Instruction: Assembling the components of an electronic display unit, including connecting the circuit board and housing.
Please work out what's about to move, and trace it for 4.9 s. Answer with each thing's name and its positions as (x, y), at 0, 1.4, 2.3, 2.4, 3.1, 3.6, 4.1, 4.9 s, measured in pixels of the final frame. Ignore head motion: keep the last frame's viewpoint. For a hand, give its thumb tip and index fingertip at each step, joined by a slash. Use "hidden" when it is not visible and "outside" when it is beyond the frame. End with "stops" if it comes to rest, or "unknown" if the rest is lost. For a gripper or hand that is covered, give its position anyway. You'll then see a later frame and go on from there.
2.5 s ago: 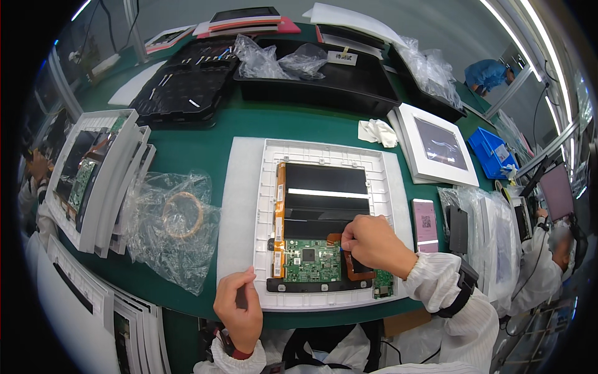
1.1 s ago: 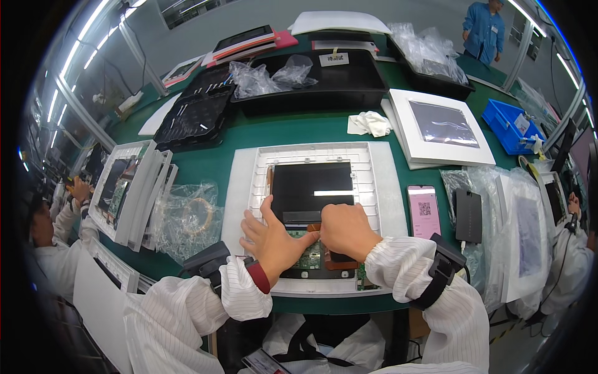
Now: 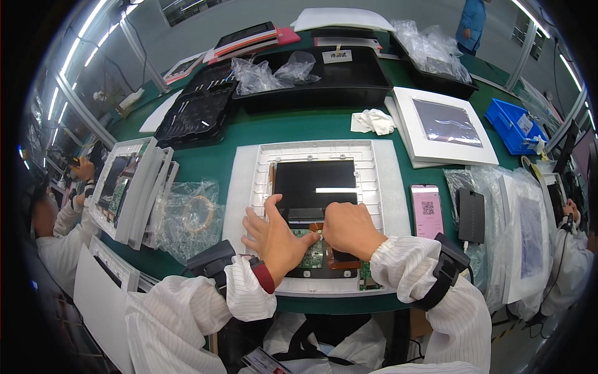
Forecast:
white display housing with screen and circuit boards: (318, 211) (319, 207) (325, 215) (328, 216) (321, 221) (327, 223) stops
left hand: (315, 236)/(275, 199) (251, 227)/(253, 217) (236, 232)/(251, 233) (241, 231)/(257, 232) (228, 258)/(228, 246) (216, 259)/(213, 246) (247, 330)/(228, 329) (243, 300)/(233, 299)
right hand: (331, 227)/(334, 228) (376, 187)/(378, 186) (321, 285)/(333, 268) (327, 283)/(337, 267) (376, 274)/(374, 270) (381, 277)/(379, 273) (397, 281)/(396, 276) (364, 297)/(365, 295)

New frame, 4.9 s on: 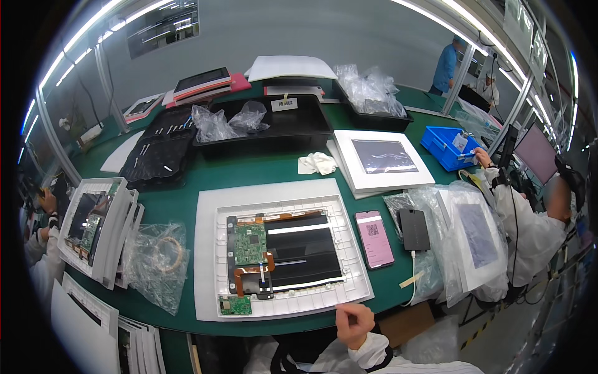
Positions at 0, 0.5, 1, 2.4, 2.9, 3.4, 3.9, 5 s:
large clear plastic bag: hidden hidden (227, 358) outside outside outside outside outside
left hand: (216, 340)/(205, 340) (210, 353)/(203, 353) (242, 369)/(221, 366) outside outside outside outside outside
right hand: (331, 312)/(331, 310) (209, 363)/(217, 358) (235, 362)/(232, 359) (228, 358)/(222, 352) (240, 364)/(237, 359) (228, 364)/(220, 357) (235, 370)/(236, 363) outside

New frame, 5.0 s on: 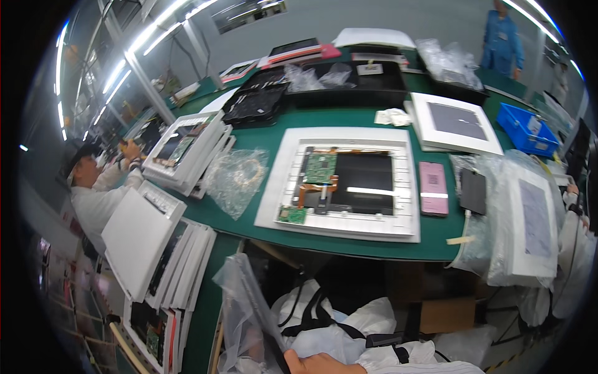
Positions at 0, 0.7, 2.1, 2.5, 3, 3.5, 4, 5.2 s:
black plastic back cover: (262, 323) (333, 189) (557, 255) (553, 248) hidden (534, 256) (493, 190) (356, 174)
large clear plastic bag: (248, 318) (355, 208) (558, 215) (538, 160) (531, 217) (518, 203) stops
left hand: (235, 334)/(238, 325) (225, 231)/(233, 224) (525, 160)/(510, 160) (487, 130)/(485, 132) (505, 176)/(503, 172) (499, 180)/(485, 156) (337, 146)/(326, 118) (286, 216)/(293, 212)
right hand: outside/(291, 353) (407, 243)/(438, 209) (553, 324)/(556, 314) (556, 318)/(558, 310) unknown

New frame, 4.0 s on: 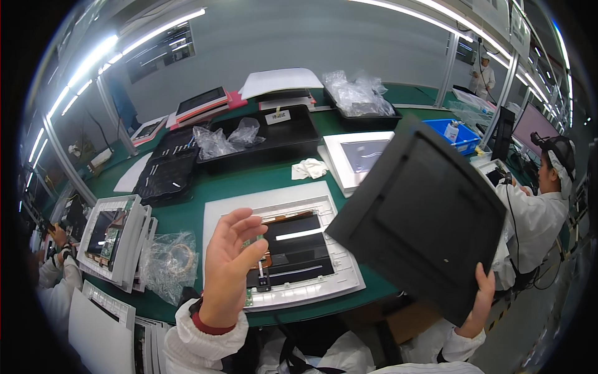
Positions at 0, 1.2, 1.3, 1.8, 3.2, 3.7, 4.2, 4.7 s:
black plastic back cover: (425, 220) (287, 245) (286, 247) (283, 248) (280, 247) (283, 247) (276, 245) (270, 243)
left hand: (267, 243)/(247, 208) (234, 304)/(239, 296) (234, 303)/(239, 298) (236, 301)/(242, 298) (223, 296)/(227, 295) (233, 300)/(232, 298) (227, 295)/(228, 293) (223, 297)/(227, 287)
right hand: (484, 263)/(479, 250) (359, 234)/(352, 233) (353, 234)/(347, 234) (348, 234)/(343, 231) (348, 228)/(337, 233) (345, 224)/(339, 231) (299, 294)/(288, 294) (241, 299)/(238, 294)

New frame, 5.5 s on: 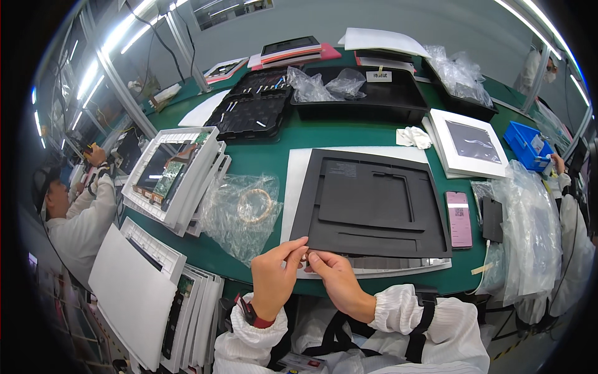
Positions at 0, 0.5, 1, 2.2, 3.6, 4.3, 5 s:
black plastic back cover: (372, 203) (377, 206) (377, 205) (387, 203) (389, 202) (379, 202) hidden
left hand: (302, 249)/(304, 239) (307, 217)/(300, 223) (306, 212)/(307, 212) (313, 264)/(309, 254) stops
right hand: (311, 254)/(297, 252) (307, 260)/(302, 256) (311, 259)/(310, 253) (336, 258)/(341, 243) (341, 248)/(341, 245) (332, 243)/(339, 243) unknown

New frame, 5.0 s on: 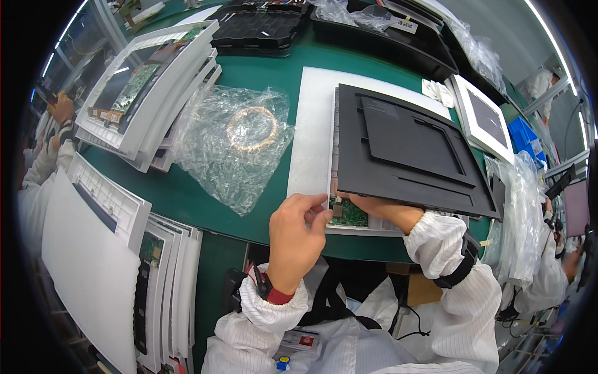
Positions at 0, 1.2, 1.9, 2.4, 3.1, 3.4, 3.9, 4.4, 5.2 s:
black plastic back cover: hidden (416, 154) (412, 154) (423, 151) (410, 156) (403, 171) (400, 168) stops
left hand: (326, 213)/(323, 197) (334, 234)/(322, 192) (339, 208)/(316, 164) (349, 168)/(344, 161) (334, 194)/(332, 180) (333, 210)/(327, 196) (321, 202)/(312, 191) (321, 184)/(314, 178) (332, 186)/(312, 161)

